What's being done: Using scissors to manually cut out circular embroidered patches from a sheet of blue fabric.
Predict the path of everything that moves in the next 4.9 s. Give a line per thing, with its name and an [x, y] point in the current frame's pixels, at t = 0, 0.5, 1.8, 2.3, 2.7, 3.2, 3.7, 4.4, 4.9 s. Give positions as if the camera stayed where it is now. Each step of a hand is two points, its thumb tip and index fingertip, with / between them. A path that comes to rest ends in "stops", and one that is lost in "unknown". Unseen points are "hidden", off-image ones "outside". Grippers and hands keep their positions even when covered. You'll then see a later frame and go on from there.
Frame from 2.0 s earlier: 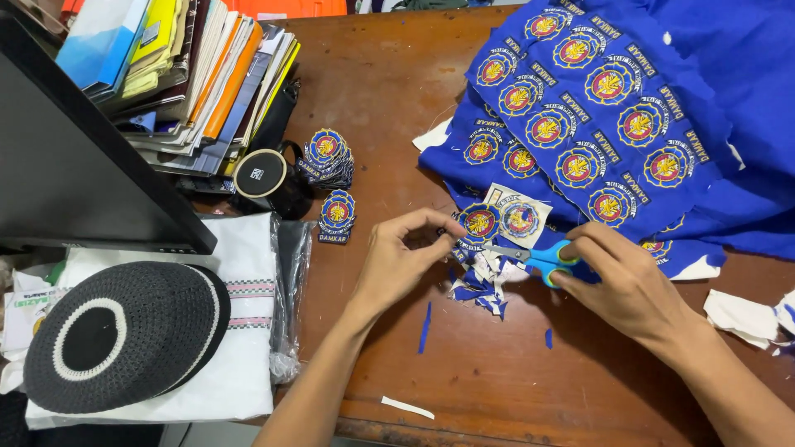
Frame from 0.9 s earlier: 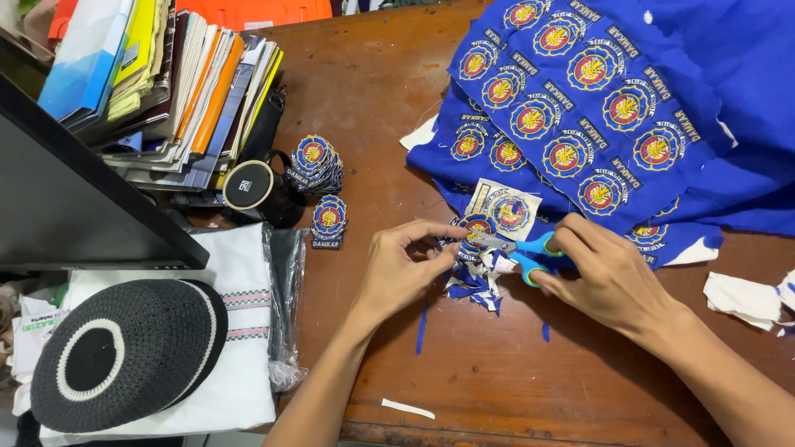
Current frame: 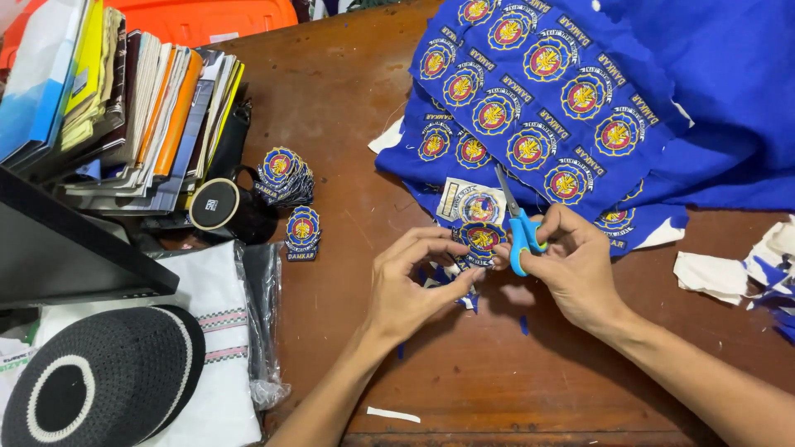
blue-handled scissors: [518, 223] [510, 233] [497, 249] [514, 223] [544, 200] [537, 209] [511, 231] [487, 269] [489, 266]
embroidered DAMKAR patch: [482, 241] [477, 246] [443, 227] [483, 248] [505, 222] [499, 230] [449, 231] [427, 235] [431, 236]
left hand: [473, 270]/[463, 245] [465, 263]/[463, 256] [433, 243]/[435, 244] [465, 268]/[465, 257] [438, 260]/[441, 266] [439, 270]/[446, 236] [444, 249]/[434, 212] [441, 240]/[433, 221] [443, 242]/[434, 222]
right hand: [496, 254]/[526, 247] [502, 265]/[526, 251] [516, 258]/[532, 256] [507, 250]/[531, 244] [540, 226]/[560, 221] [530, 232]/[553, 228] [504, 254]/[526, 250] [486, 304]/[513, 313] [499, 288]/[510, 312]

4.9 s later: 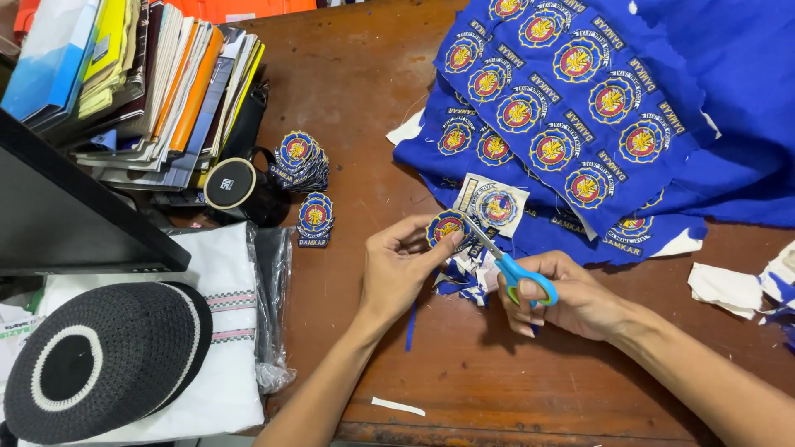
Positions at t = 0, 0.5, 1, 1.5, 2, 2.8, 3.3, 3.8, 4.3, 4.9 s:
blue-handled scissors: [507, 264] [525, 250] [525, 238] [518, 244] [519, 245] [499, 268] [499, 267] [497, 274] [499, 268] [502, 267]
embroidered DAMKAR patch: [448, 231] [460, 239] [488, 257] [490, 262] [484, 262] [451, 245] [451, 244] [453, 245] stops
left hand: [461, 238]/[453, 217] [470, 244]/[452, 210] [485, 251]/[486, 239] [484, 251]/[492, 250] [481, 249]/[482, 249] [444, 231]/[446, 229] [445, 230]/[448, 231] [444, 232]/[448, 230] [446, 233]/[449, 231] [450, 228]/[448, 223]
right hand: [516, 287]/[524, 312] [511, 266]/[533, 280] [518, 269]/[547, 269] [512, 273]/[537, 272] [511, 273]/[537, 275] [499, 292]/[525, 313] [499, 294]/[524, 313] [494, 297]/[525, 315] [498, 295]/[527, 313] [501, 294]/[527, 311]

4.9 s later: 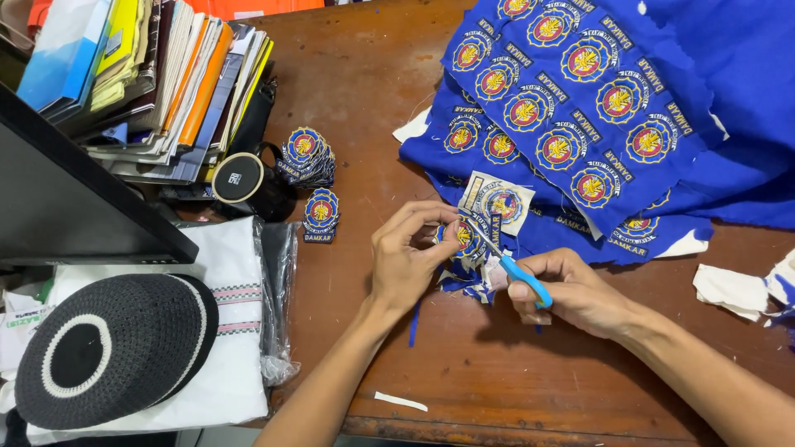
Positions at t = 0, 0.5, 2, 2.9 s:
blue-handled scissors: [508, 264] [510, 264] [545, 226] [547, 223]
embroidered DAMKAR patch: [465, 238] [470, 239] [479, 243] [497, 241]
left hand: [457, 225]/[455, 219] [463, 223]/[462, 217] [472, 224]/[469, 218] [460, 248]/[467, 218]
right hand: [507, 291]/[533, 309] [520, 277]/[531, 315] [520, 256]/[551, 277] [530, 250]/[563, 265]

